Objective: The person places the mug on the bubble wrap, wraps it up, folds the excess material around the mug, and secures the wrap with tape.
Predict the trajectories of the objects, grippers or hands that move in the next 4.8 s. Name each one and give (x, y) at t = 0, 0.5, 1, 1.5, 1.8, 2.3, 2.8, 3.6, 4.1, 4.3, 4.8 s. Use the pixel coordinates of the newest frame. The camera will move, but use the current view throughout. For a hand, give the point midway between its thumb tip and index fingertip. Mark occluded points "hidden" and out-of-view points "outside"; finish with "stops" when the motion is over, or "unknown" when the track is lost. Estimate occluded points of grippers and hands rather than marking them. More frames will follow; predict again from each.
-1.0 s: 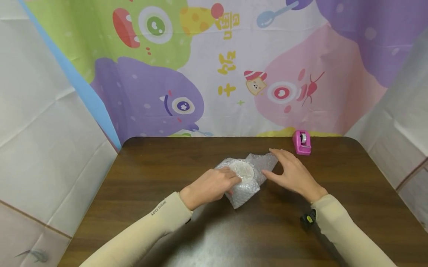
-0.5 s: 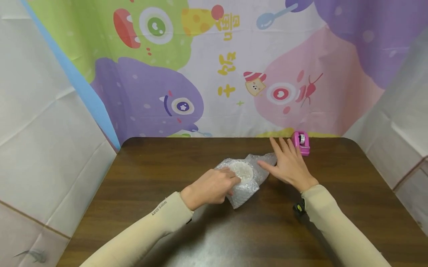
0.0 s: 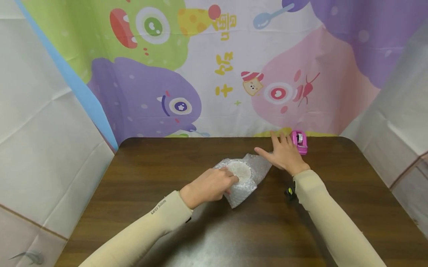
right hand: (259, 140) (263, 139) (264, 143) (266, 152) (271, 153) (269, 153) (267, 152) (263, 146) (259, 140) (258, 139) (253, 141)

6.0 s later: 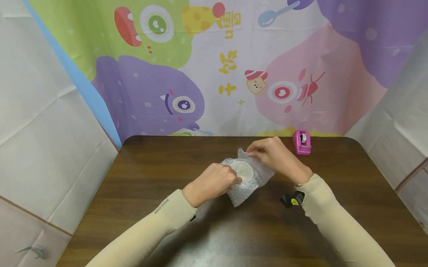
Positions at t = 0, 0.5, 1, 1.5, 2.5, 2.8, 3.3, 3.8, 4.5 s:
left hand: (229, 182) (229, 182) (230, 182) (229, 180) (232, 179) (235, 172) (236, 178) (237, 175) (234, 180)
right hand: (244, 153) (237, 159) (241, 155) (240, 157) (242, 169) (243, 169) (241, 167) (240, 166) (240, 164)

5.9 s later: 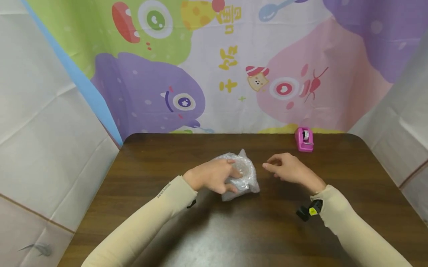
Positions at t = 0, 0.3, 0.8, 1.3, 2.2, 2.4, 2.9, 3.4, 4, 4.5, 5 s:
right hand: (260, 163) (275, 160) (295, 154) (301, 146) (304, 137) (302, 137) (298, 143) stops

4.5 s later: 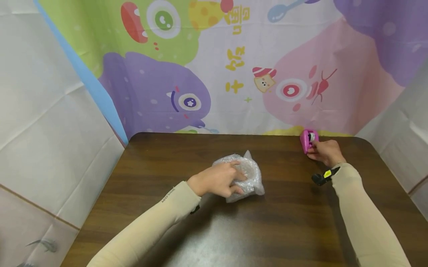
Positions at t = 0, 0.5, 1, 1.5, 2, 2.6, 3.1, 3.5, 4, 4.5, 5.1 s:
right hand: (305, 143) (304, 144) (305, 144) (305, 142) (306, 144) (308, 147) (310, 154) (318, 154) (309, 148) stops

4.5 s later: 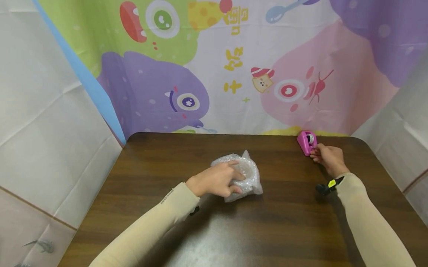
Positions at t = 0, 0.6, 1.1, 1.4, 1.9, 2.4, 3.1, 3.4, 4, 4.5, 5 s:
strip of clear tape: hidden hidden hidden hidden hidden hidden (291, 158) (279, 162) (262, 172) (251, 179) (250, 181)
right hand: (306, 146) (306, 146) (303, 148) (304, 153) (306, 150) (306, 153) (286, 155) (274, 159) (259, 170) (249, 178) (248, 179)

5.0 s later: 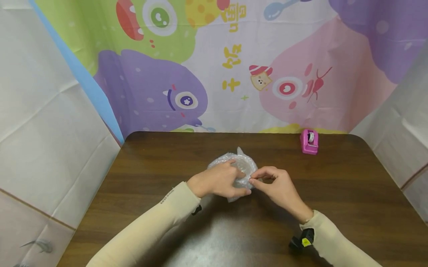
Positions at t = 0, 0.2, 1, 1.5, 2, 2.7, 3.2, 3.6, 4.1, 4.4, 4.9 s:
left hand: (243, 184) (243, 184) (242, 184) (242, 184) (242, 184) (239, 184) (242, 183) (245, 181) (241, 184) (234, 185) (241, 185)
right hand: (247, 177) (247, 177) (251, 171) (252, 169) (251, 168) (246, 166) (246, 169) (247, 165) (250, 164) (248, 171) (247, 175)

